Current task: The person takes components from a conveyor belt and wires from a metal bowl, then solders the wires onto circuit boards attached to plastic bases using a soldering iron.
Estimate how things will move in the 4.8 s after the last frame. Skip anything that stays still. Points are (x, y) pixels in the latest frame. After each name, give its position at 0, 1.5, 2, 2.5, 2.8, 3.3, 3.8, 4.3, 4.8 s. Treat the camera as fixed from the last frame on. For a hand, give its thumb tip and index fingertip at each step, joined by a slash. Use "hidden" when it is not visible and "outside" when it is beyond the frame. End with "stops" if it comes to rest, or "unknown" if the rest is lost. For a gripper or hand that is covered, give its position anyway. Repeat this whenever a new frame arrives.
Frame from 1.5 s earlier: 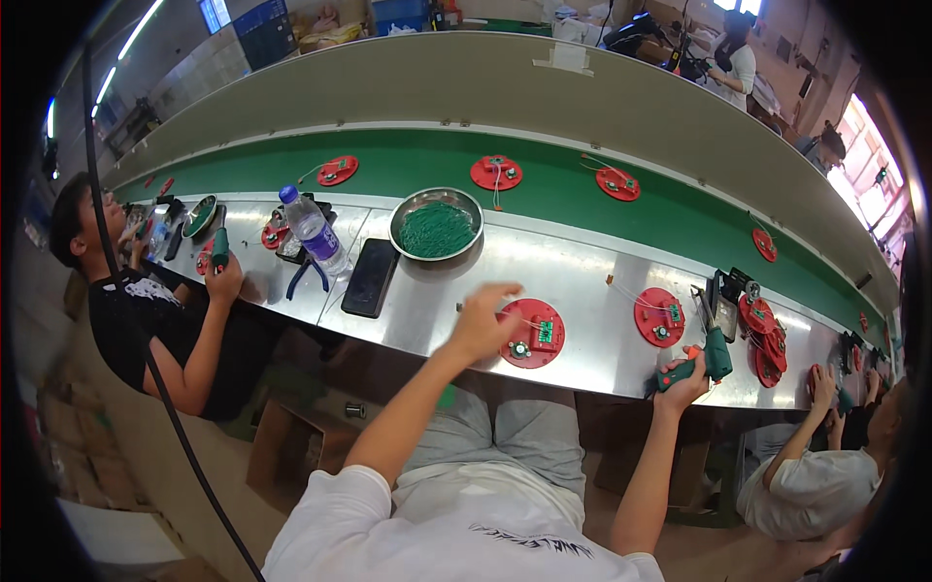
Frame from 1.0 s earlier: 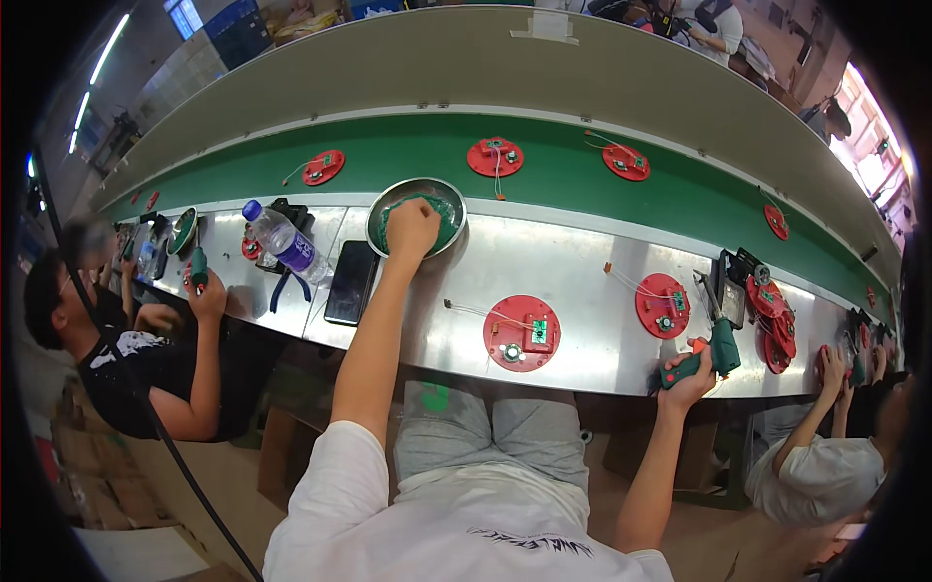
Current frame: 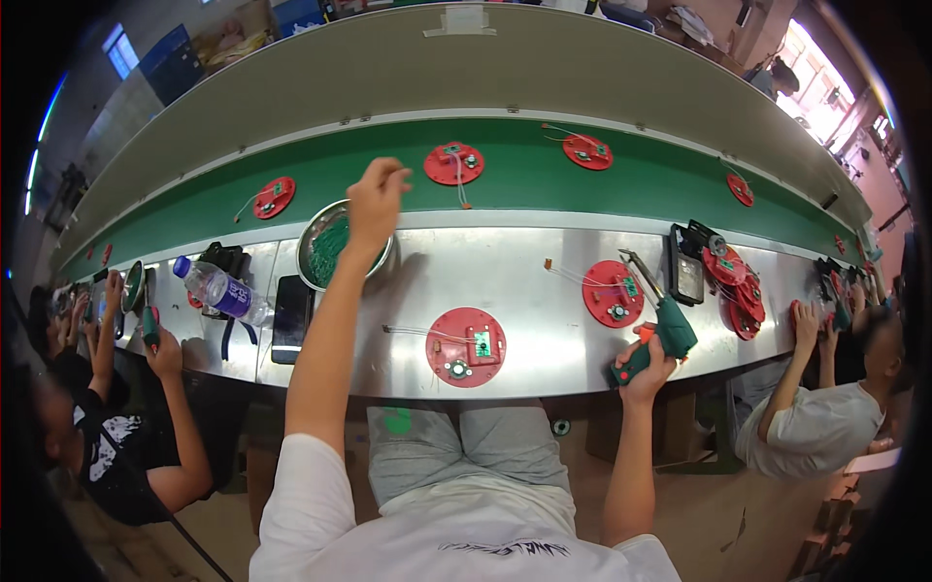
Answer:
green soldering gun: (668, 329) (583, 407) (577, 410) (577, 408) (590, 400) (593, 405) (583, 410) (572, 410) (574, 405)
left hand: (399, 173)/(401, 168) (455, 351)/(458, 345) (457, 357)/(456, 352) (457, 356)/(458, 351) (457, 356)/(458, 351) (457, 356)/(458, 351) (441, 356)/(449, 341) (464, 355)/(464, 347) (464, 358)/(465, 348)
right hand: (657, 334)/(646, 325) (566, 428)/(564, 400) (551, 435)/(554, 418) (561, 428)/(556, 406) (566, 421)/(566, 392) (571, 425)/(575, 391) (563, 431)/(566, 399) (557, 429)/(554, 410) (557, 427)/(554, 402)

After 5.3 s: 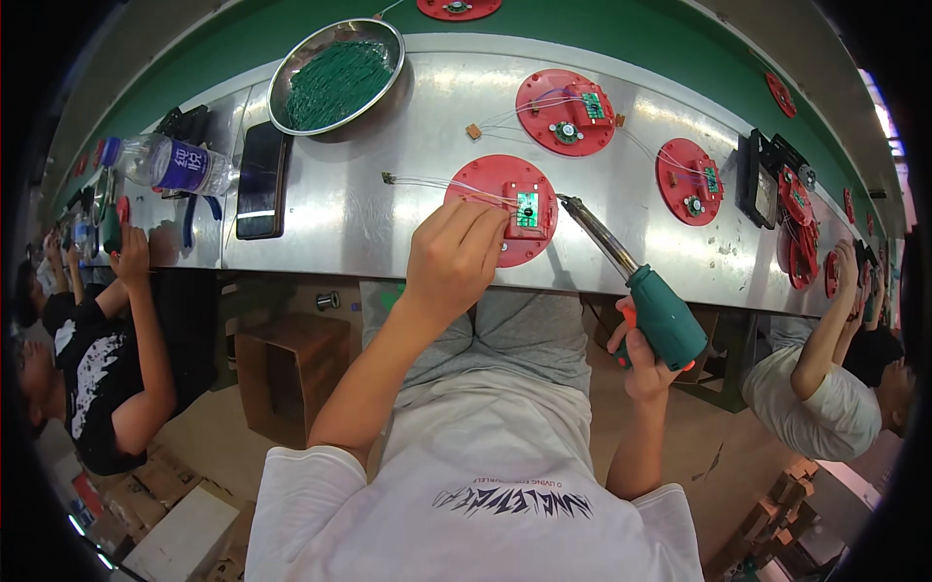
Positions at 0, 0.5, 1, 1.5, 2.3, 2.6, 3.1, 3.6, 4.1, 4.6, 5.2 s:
green soldering gun: (661, 314) (730, 263) (717, 254) (729, 257) (730, 252) (724, 245) (726, 247) (728, 249) (729, 246) (727, 243) (715, 254)
red plastic base with circuit board: (504, 208) (586, 200) (765, 47) stops
red plastic base with circuit board: (459, 6) (459, 6) (487, 10) (546, 187) (523, 212) stops
left hand: (498, 226)/(503, 215) (541, 219)/(560, 169) (506, 12)/outside (557, 180)/(551, 170) (366, 85)/(368, 78) (351, 66)/(355, 56) (361, 83)/(367, 83) (365, 89)/(370, 93) (368, 80)/(364, 87) (369, 86)/(366, 91) (381, 92)/(385, 92)
right hand: (633, 330)/(637, 292) (714, 263)/(704, 246) (706, 256)/(696, 243) (717, 257)/(703, 243) (717, 255)/(703, 240) (712, 249)/(700, 233) (712, 249)/(698, 236) (712, 251)/(700, 236) (713, 250)/(700, 234) (711, 248)/(698, 234) (695, 269)/(692, 237)

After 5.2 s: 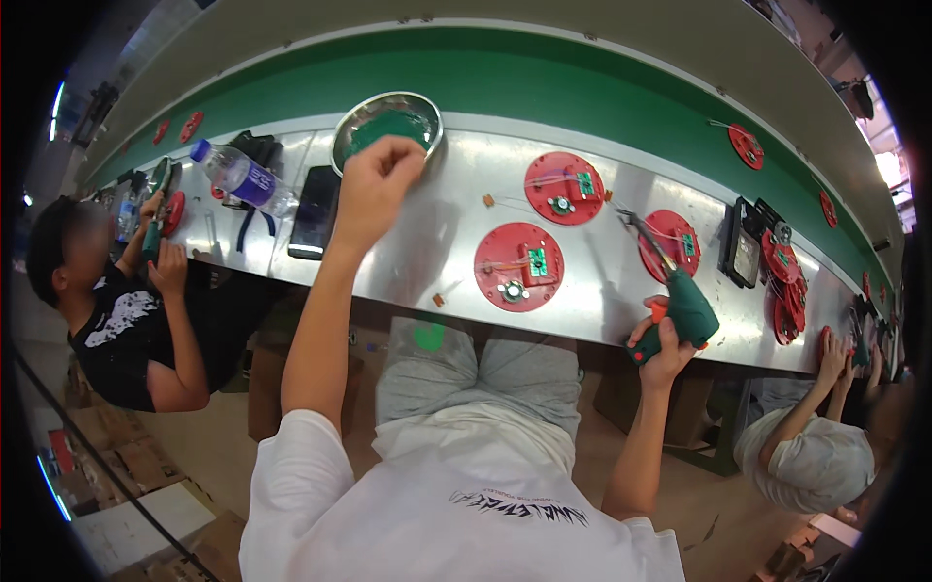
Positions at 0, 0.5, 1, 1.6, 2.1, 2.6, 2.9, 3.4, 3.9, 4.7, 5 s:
green soldering gun: (686, 307) (639, 343) (628, 339) (655, 335) (647, 338) (634, 344) (631, 337) (659, 337) (706, 301) stops
red plastic base with circuit board: (564, 188) (564, 188) (564, 188) (564, 188) (564, 188) (564, 188) (564, 188) (564, 188) (564, 188) (564, 190) (529, 208)
red plastic base with circuit board: (518, 266) (518, 266) (518, 266) (518, 266) (518, 266) (518, 266) (518, 266) (518, 266) (525, 261) (569, 64) (569, 64)
left hand: (422, 160)/(426, 160) (514, 283)/(521, 269) (515, 277)/(520, 267) (516, 278)/(519, 269) (503, 275)/(507, 253) (517, 275)/(521, 268) (516, 274)/(521, 265) (518, 277)/(520, 266) (527, 282)/(518, 239) (562, 194)/(565, 182) (519, 207)/(521, 201)
right hand: (666, 320)/(667, 294) (616, 363)/(617, 334) (611, 358)/(607, 339) (631, 355)/(632, 322) (623, 354)/(625, 326) (611, 363)/(613, 331) (609, 361)/(610, 333) (634, 354)/(637, 324) (696, 308)/(681, 292) (701, 303)/(687, 291) (698, 300)/(681, 290)

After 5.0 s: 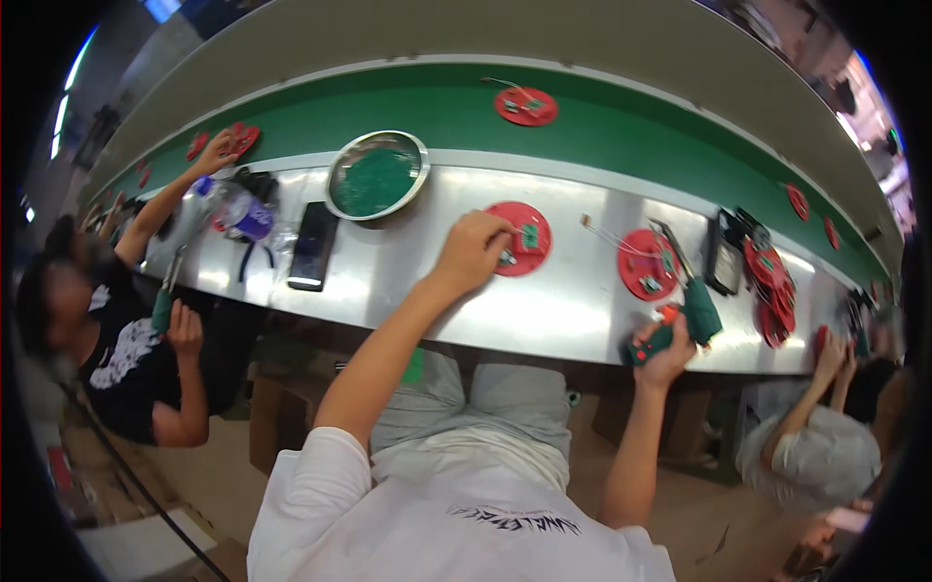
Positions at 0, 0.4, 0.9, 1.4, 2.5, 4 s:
green soldering gun: (696, 313) (697, 315) (696, 313) (693, 311) (604, 341) (619, 333)
red plastic base with circuit board: (515, 239) (499, 259) stops
left hand: (506, 238)/(507, 232) (441, 188)/(440, 182) (412, 156)/(410, 154) (377, 136)/(384, 136) (495, 270)/(495, 263) (495, 274)/(501, 262)
right hand: (684, 315)/(666, 306) (688, 317)/(673, 309) (685, 316)/(671, 308) (685, 313)/(670, 307) (587, 357)/(583, 339) (596, 352)/(593, 327)

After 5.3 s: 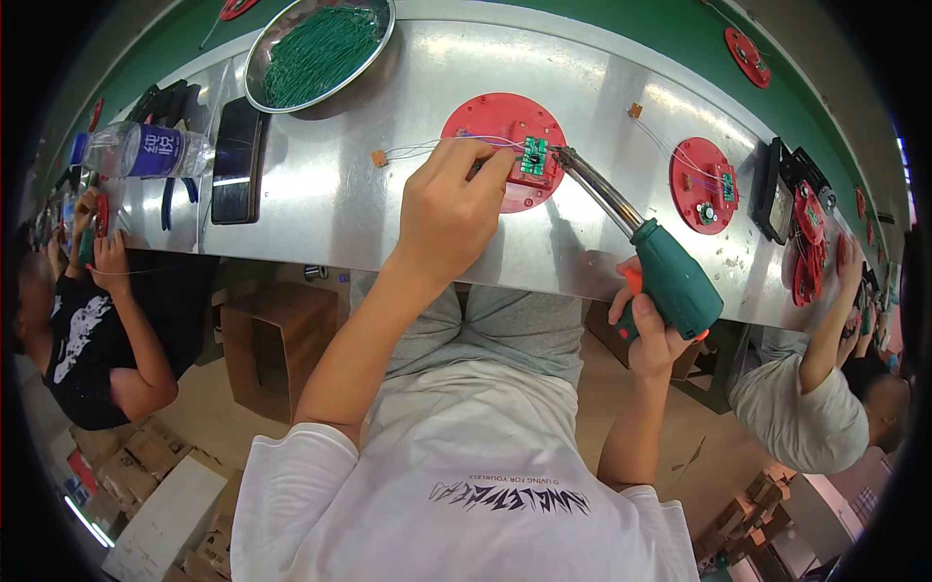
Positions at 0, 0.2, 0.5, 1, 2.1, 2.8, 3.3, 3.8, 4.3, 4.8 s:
green soldering gun: (671, 276) (670, 277) (667, 277) (648, 275) (657, 266) (663, 273) (738, 274) (747, 275) (751, 280) (746, 273)
red plastic base with circuit board: (505, 150) (505, 150) (505, 150) (505, 150) (505, 150) (505, 150) (505, 150) (505, 150) (611, 68) hidden
red plastic base with circuit board: (237, 6) (237, 6) (237, 6) (237, 6) (237, 6) (237, 6) (237, 6) (237, 6) (237, 6) outside
left hand: (495, 173)/(507, 157) (495, 174)/(507, 158) (494, 173)/(508, 157) (496, 173)/(511, 157) (496, 173)/(509, 157) (491, 175)/(509, 157) (494, 171)/(500, 158) (428, 82)/(420, 76) (553, 98)/(552, 42) outside
right hand: (637, 294)/(639, 255) (637, 296)/(639, 256) (635, 296)/(640, 256) (617, 298)/(619, 272) (625, 291)/(625, 268) (630, 293)/(633, 264) (716, 281)/(709, 254) (732, 277)/(723, 257) (738, 279)/(726, 263) (732, 273)/(723, 257)

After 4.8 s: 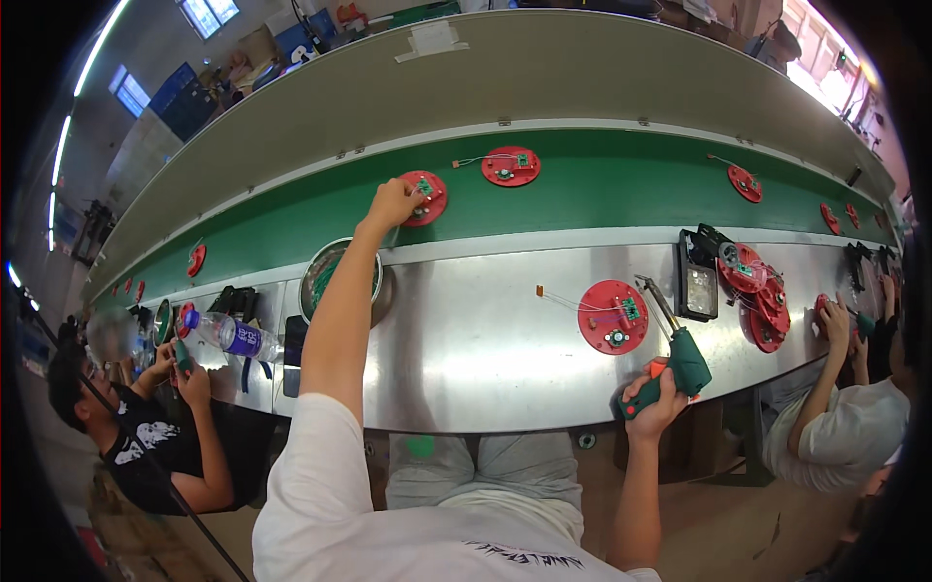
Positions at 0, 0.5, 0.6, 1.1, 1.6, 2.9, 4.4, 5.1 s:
green soldering gun: (683, 362) (688, 359) (686, 360) (682, 358) (667, 364) (591, 406) (569, 424) (571, 415)
red plastic base with circuit board: (419, 198) (470, 356) (459, 361) stops
short green wire: hidden hidden hidden hidden (391, 275) (459, 359) (465, 364) (466, 364)
left hand: (420, 198)/(407, 200) (472, 354)/(462, 353) (456, 353)/(451, 340) (368, 262)/(369, 256) (389, 285)/(393, 281) (460, 364)/(458, 361) (459, 375)/(460, 367) (460, 374)/(462, 363)
right hand: (667, 369)/(659, 360) (673, 365)/(662, 358) (672, 366)/(660, 359) (670, 365)/(656, 360) (650, 377)/(645, 358) (570, 428)/(567, 398) (547, 448)/(551, 429) (552, 437)/(550, 413)

